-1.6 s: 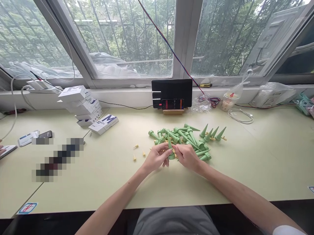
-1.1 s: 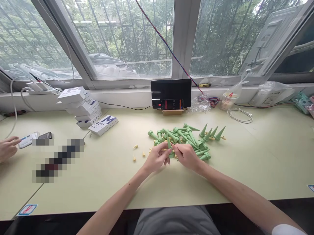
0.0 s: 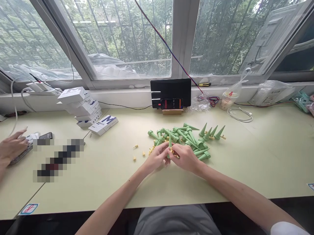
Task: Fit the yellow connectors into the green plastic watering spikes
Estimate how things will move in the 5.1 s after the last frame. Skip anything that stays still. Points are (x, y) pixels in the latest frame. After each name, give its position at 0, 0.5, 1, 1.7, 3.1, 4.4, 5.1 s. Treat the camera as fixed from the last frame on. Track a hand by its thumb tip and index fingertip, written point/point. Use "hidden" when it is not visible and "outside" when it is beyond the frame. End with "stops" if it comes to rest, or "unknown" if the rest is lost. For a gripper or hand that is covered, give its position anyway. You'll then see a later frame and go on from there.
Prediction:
green plastic watering spike: (170, 146) (169, 148) (170, 148) (168, 153) (167, 159) stops
left hand: (172, 148)/(176, 152) (173, 148)/(171, 150) (173, 148)/(170, 151) (173, 151)/(165, 157) (165, 144)/(166, 145) (166, 145)/(167, 147) (168, 145)/(168, 146)
right hand: (171, 151)/(175, 157) (174, 149)/(179, 157) (174, 149)/(179, 157) (177, 140)/(180, 148) (175, 148)/(174, 153) (176, 148)/(177, 152) (175, 143)/(174, 148)

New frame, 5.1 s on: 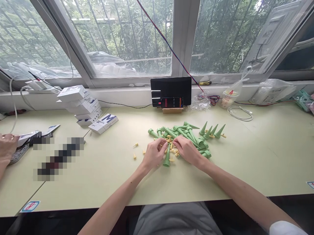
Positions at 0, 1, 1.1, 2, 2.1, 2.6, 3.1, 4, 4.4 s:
left hand: (168, 144)/(168, 145) (165, 142)/(165, 143) (165, 142)/(165, 143) (169, 145)/(169, 150) (169, 144)/(168, 151) (169, 143)/(169, 150) (168, 143)/(167, 152) (169, 155)/(172, 154) (168, 148)/(171, 146)
right hand: (175, 142)/(174, 146) (173, 156)/(173, 157) (175, 153)/(174, 155) (173, 145)/(172, 147) (173, 145)/(171, 147) (174, 143)/(172, 143) (176, 141)/(174, 140) (176, 141)/(174, 143) (176, 140)/(176, 143)

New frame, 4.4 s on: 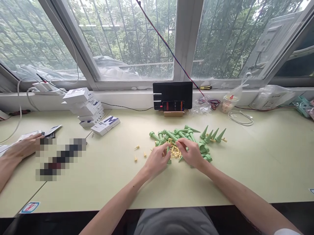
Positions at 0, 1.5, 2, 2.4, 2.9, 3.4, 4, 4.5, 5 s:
green plastic watering spike: (168, 154) (166, 151) (165, 149) (165, 145) (162, 142) (161, 138) (164, 140) (166, 142) (167, 141)
left hand: (170, 151)/(172, 149) (168, 143)/(167, 144) (167, 141)/(168, 143) (169, 144)/(167, 141) (170, 144)/(166, 138) (170, 145)/(167, 137) (172, 149)/(170, 139) (173, 151)/(171, 138) (173, 150)/(168, 135)

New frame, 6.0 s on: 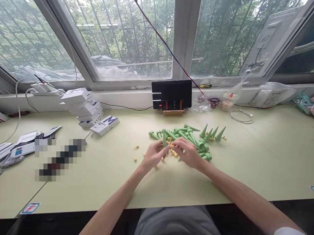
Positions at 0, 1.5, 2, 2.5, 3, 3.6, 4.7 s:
right hand: (174, 148)/(171, 147) (172, 149)/(178, 155) (172, 150)/(172, 146) (173, 149)/(172, 149) (173, 148)/(174, 152) (172, 148)/(172, 148) (173, 147)/(174, 151)

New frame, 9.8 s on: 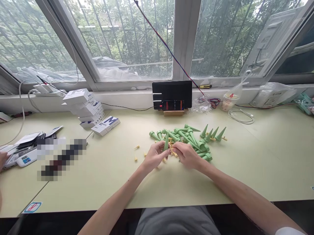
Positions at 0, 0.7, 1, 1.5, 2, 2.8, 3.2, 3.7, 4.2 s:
green plastic watering spike: (166, 144) (167, 146) (167, 146) (167, 145) (166, 143) (178, 146) (196, 138) (222, 141) (216, 142)
right hand: (174, 148)/(176, 154) (174, 147)/(177, 155) (174, 147)/(177, 155) (173, 147)/(175, 154) (173, 147)/(171, 151) (182, 142)/(181, 146) (200, 135)/(200, 139) (227, 135)/(228, 139) (217, 138)/(220, 142)

